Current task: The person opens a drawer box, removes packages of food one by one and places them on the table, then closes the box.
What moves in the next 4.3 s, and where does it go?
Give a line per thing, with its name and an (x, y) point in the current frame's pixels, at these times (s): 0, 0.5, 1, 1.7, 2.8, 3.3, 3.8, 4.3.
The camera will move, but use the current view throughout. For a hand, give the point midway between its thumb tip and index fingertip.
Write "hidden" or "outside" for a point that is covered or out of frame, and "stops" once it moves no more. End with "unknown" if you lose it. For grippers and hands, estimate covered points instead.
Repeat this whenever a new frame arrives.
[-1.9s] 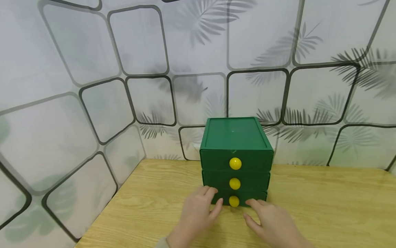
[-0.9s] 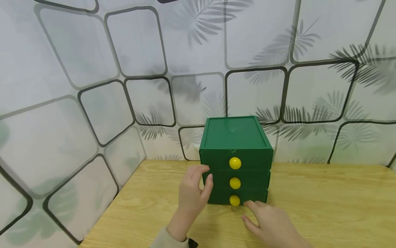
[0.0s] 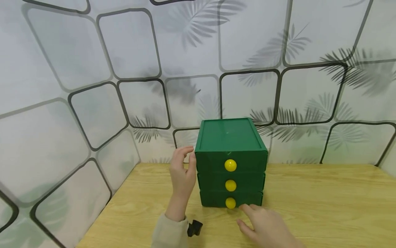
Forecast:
right hand: (238, 216) (237, 217) (237, 217) (236, 213) (228, 176) (230, 171) (229, 165) (227, 167)

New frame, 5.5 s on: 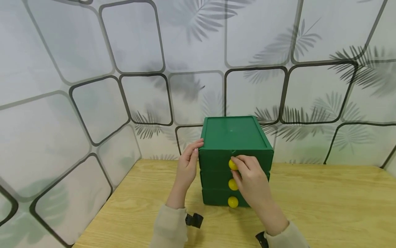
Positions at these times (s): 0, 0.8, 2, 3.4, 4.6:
green drawer with yellow knob: (225, 161) (226, 162) (226, 164) (226, 168) (226, 171)
right hand: (232, 164) (232, 165) (232, 169) (233, 174) (234, 177)

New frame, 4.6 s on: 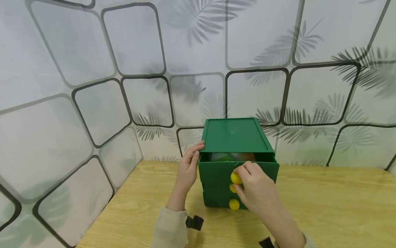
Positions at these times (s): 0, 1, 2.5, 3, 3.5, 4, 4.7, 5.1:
green drawer with yellow knob: (227, 174) (228, 180) (229, 188) (229, 191) (230, 193) (229, 195) stops
right hand: (235, 180) (236, 188) (237, 199) (237, 202) (238, 204) (238, 206) stops

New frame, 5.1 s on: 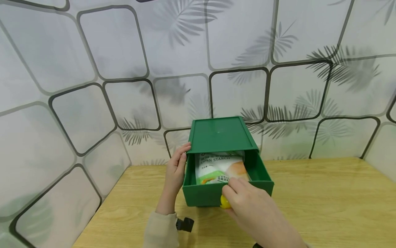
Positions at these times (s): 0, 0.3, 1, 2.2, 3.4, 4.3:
green drawer with yellow knob: (217, 195) (217, 196) (217, 198) (218, 201) (217, 205) (217, 206)
right hand: (225, 205) (226, 207) (225, 210) (226, 213) (226, 220) (226, 221)

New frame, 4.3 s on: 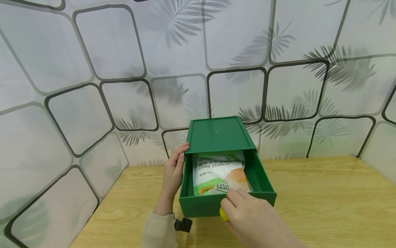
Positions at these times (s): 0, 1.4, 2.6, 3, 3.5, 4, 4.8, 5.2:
white and green corn starch bag: (220, 172) (220, 172) (220, 172) (220, 172) (220, 172) (220, 180) stops
right hand: (224, 222) (227, 226) (233, 186) (233, 187) (241, 190) (237, 192) (236, 187) (236, 182)

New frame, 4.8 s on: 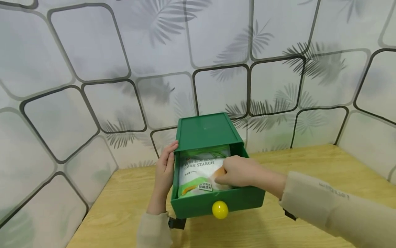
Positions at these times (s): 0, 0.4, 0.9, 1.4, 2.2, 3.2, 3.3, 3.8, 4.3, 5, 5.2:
white and green corn starch bag: (204, 171) (205, 171) (204, 170) (204, 170) (204, 170) (206, 169) (207, 169) (211, 165) (213, 168) (221, 165) (231, 163)
right hand: (224, 179) (224, 175) (225, 170) (215, 169) (215, 174) (212, 162) (212, 162) (216, 152) (218, 156) (227, 151) (236, 146)

